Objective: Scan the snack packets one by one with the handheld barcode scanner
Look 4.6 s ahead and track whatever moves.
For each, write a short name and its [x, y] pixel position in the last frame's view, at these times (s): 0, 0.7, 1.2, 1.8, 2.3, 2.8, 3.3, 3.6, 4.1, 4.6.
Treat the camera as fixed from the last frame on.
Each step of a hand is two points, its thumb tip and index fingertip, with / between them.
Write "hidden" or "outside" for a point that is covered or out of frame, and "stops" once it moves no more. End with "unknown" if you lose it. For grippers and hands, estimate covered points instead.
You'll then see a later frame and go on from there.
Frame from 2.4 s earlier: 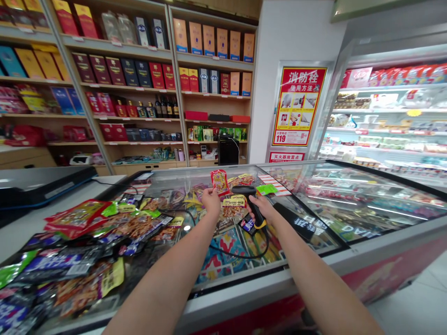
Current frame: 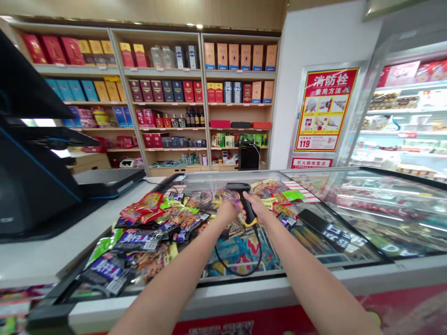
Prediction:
black and yellow barcode scanner: [244, 196] [269, 195] [263, 203] [263, 203] [237, 201] [180, 214] [198, 208] [239, 202] [283, 200] [282, 198]
yellow-topped clear snack packet: hidden [257, 209] [237, 191] [235, 190] [206, 187] [146, 205] [152, 208] [173, 265] stops
dark blue snack packet: [286, 220] [286, 220] [286, 220] [286, 220] [286, 220] [286, 220] [286, 220] [286, 220] [284, 227] [260, 201]
left hand: [238, 209]/[236, 209] [253, 211]/[249, 206] [225, 192]/[226, 191] [225, 191]/[225, 192] [199, 188]/[199, 188] [138, 203]/[138, 202] [158, 195]/[154, 189] [216, 197]/[215, 193] [279, 221]/[274, 218] [250, 198]/[250, 198]
right hand: [240, 191]/[241, 202] [266, 190]/[264, 197] [258, 199]/[263, 206] [258, 200]/[262, 207] [233, 196]/[236, 206] [173, 207]/[177, 219] [192, 202]/[195, 212] [235, 196]/[237, 208] [281, 192]/[279, 203] [279, 192]/[279, 203]

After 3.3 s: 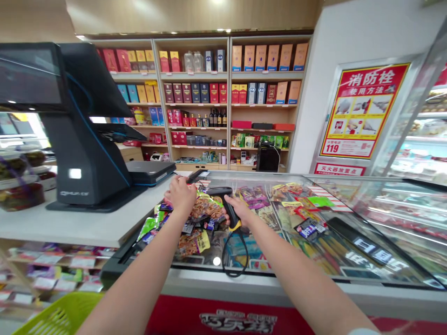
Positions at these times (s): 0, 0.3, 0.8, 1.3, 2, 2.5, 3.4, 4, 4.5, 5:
black and yellow barcode scanner: [227, 200] [265, 199] [311, 203] [310, 200] [305, 206] [303, 208] [222, 204] [234, 204] [299, 197] [312, 196]
yellow-topped clear snack packet: [190, 195] [207, 247] stops
dark blue snack packet: [309, 229] [309, 229] [311, 229] [286, 201] [275, 194] [274, 193] [188, 199] [192, 219] stops
left hand: [192, 185]/[189, 180] [242, 192]/[241, 189] [305, 224]/[299, 220] [274, 197]/[273, 197] [264, 191]/[263, 191] [264, 191]/[262, 191] [188, 194]/[185, 195] [196, 199]/[196, 195] [280, 206]/[274, 203] [286, 211]/[278, 203]
right hand: [222, 194]/[224, 204] [262, 193]/[263, 205] [309, 195]/[306, 205] [307, 194]/[306, 205] [299, 202]/[302, 209] [297, 204]/[300, 211] [216, 200]/[220, 206] [229, 199]/[233, 206] [294, 192]/[295, 200] [309, 191]/[308, 199]

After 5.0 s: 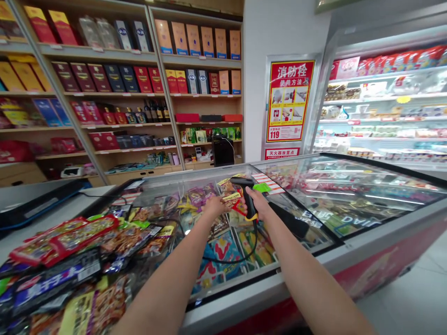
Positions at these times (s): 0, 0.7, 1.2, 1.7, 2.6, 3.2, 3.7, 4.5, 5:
black and yellow barcode scanner: [247, 192] [246, 195] [242, 200] [242, 201] [141, 226] [137, 229] [234, 200] [258, 195] [254, 199]
yellow-topped clear snack packet: [233, 202] [224, 191] [213, 188] [181, 195] [78, 217] [58, 245] [90, 300] stops
red snack packet: [241, 221] [241, 221] [241, 221] [241, 221] [241, 221] [241, 221] [244, 220] [248, 218] [235, 208]
left hand: [230, 211]/[223, 204] [222, 199]/[218, 199] [209, 193]/[208, 194] unknown
right hand: [243, 187]/[245, 195] [241, 190]/[244, 198] [235, 199]/[243, 202] [235, 200]/[242, 203] [130, 222]/[140, 230] [127, 224]/[135, 234] [229, 195]/[231, 205] [255, 189]/[255, 198] [249, 195]/[252, 202]

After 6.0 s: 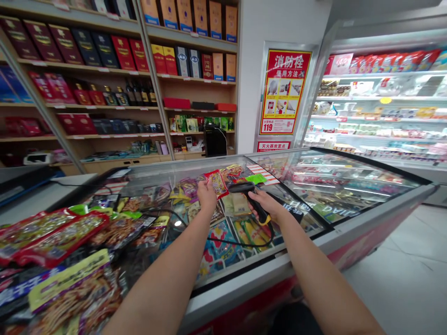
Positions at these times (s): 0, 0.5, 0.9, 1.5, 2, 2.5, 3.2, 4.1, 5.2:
black and yellow barcode scanner: [250, 195] [254, 188] [251, 192] [248, 193] [200, 195] [111, 223] [209, 189] [254, 180] [251, 184]
red snack packet: [217, 183] [212, 180] [214, 181] [211, 181] [142, 181] [109, 202] [42, 242] stops
red snack packet: [243, 187] [243, 187] [243, 187] [243, 187] [243, 187] [243, 187] [243, 187] hidden [226, 166]
left hand: [209, 182]/[210, 184] [204, 181]/[204, 181] [205, 181]/[206, 181] [202, 181]/[203, 182] [130, 179]/[134, 181] unknown
right hand: [245, 192]/[249, 200] [253, 184]/[253, 192] [248, 188]/[250, 197] [245, 190]/[247, 198] [194, 190]/[200, 201] [97, 218]/[112, 230] [205, 183]/[208, 195] [252, 175]/[251, 183] [248, 180]/[250, 188]

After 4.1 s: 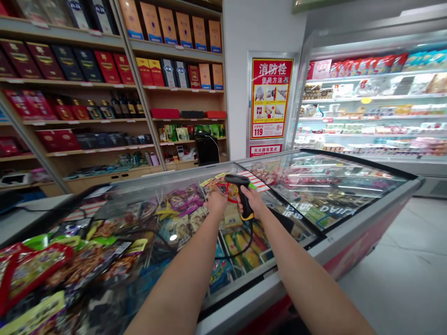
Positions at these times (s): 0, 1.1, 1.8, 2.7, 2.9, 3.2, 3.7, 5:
black and yellow barcode scanner: [242, 190] [239, 195] [238, 196] [234, 203] [234, 203] [231, 204] [149, 222] [216, 187]
red snack packet: hidden [212, 177] [210, 184] [203, 190] [203, 188] [195, 189] [23, 233] outside
right hand: [238, 185]/[239, 193] [235, 192]/[238, 198] [233, 193]/[236, 199] [228, 200]/[232, 205] [228, 200]/[232, 206] [225, 200]/[228, 208] [140, 219]/[150, 229] [213, 183]/[214, 194]

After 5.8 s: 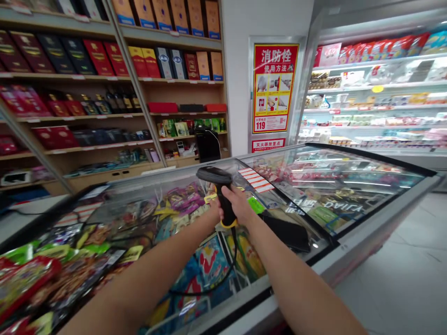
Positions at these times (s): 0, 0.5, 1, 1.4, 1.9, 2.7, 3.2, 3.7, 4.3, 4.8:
black and yellow barcode scanner: [221, 188] [229, 191] [227, 195] [241, 211] [240, 215] [235, 212] [142, 240] [63, 279] [190, 221] [240, 194]
yellow-topped clear snack packet: hidden [213, 206] [207, 198] [201, 192] [204, 194] [197, 196] [89, 227] outside outside outside
right hand: [220, 187]/[220, 194] [226, 182]/[223, 195] [224, 186]/[223, 198] [237, 205]/[240, 214] [236, 209]/[240, 218] [232, 209]/[234, 220] [134, 234]/[145, 248] [43, 274]/[70, 281] [184, 213]/[191, 226] [240, 189]/[234, 198]

